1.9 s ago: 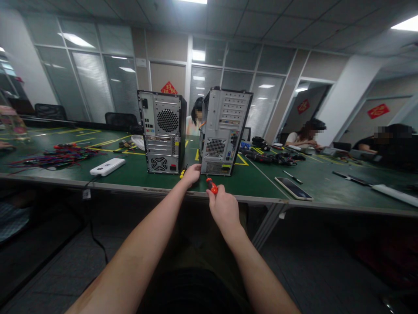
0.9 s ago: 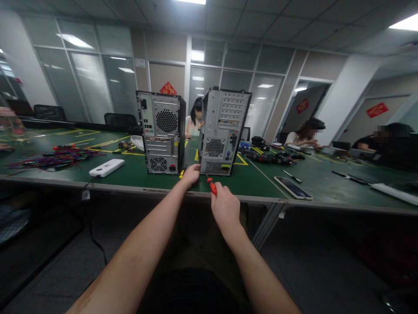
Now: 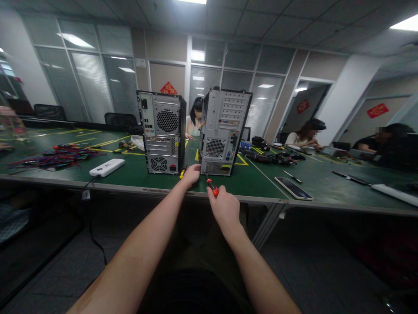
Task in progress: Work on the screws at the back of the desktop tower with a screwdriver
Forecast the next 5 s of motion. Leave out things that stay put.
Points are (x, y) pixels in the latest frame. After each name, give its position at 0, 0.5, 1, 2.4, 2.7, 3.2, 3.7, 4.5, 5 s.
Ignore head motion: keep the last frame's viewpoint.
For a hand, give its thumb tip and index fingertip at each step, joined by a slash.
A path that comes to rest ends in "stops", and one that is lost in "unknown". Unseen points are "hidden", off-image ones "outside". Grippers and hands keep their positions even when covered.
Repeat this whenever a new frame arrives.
right hand: (210, 189)/(218, 194) (209, 192)/(216, 193) (211, 192)/(214, 189) (212, 189)/(215, 186) (214, 191)/(214, 185) (215, 191)/(213, 185) (211, 192)/(214, 192) (211, 191)/(209, 187) (209, 190)/(212, 187)

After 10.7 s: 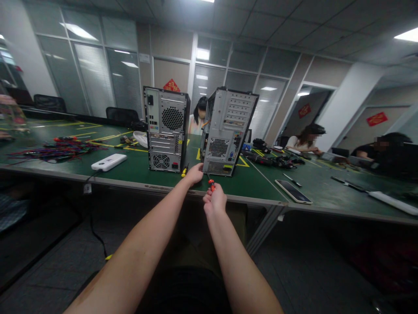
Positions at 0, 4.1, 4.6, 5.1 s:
red and black screwdriver: (212, 185) (211, 186) (210, 185) (224, 194)
right hand: (214, 183)/(213, 187) (213, 183)/(211, 187) (214, 183)/(211, 187) (235, 196)/(234, 196)

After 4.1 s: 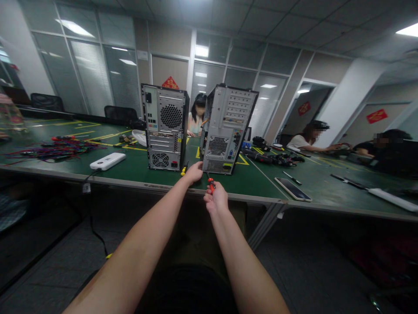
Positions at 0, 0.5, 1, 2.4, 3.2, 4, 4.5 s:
red and black screwdriver: (211, 184) (211, 184) (231, 193) (261, 175) stops
large silver desktop tower: (227, 130) (227, 130) (227, 130) (226, 132) (226, 131) (244, 134) (247, 133)
right hand: (213, 181)/(211, 185) (214, 181)/(211, 185) (235, 194)/(234, 194) (241, 116)/(259, 103) (241, 98)/(250, 92) unknown

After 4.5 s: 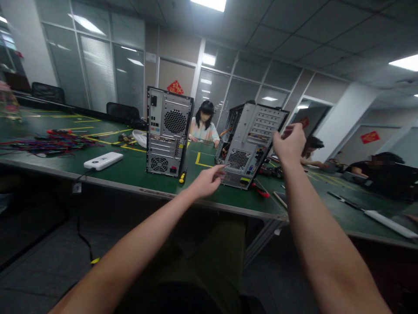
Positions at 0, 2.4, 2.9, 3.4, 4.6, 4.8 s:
small black desktop tower with round fan grille: (168, 133) (202, 145) (206, 141) stops
yellow and black screwdriver: (182, 177) (213, 177) (215, 170) (228, 179) (211, 209) (209, 209)
left hand: (219, 179)/(224, 165) (178, 161)/(182, 161) (186, 156)/(184, 156) (154, 163)/(154, 165) (169, 173)/(169, 173) (168, 172)/(169, 172)
right hand: (274, 134)/(280, 129) (214, 172)/(211, 177) (216, 162)/(215, 169) (223, 183)/(220, 184) (208, 219)/(208, 220) (208, 219)/(207, 220)

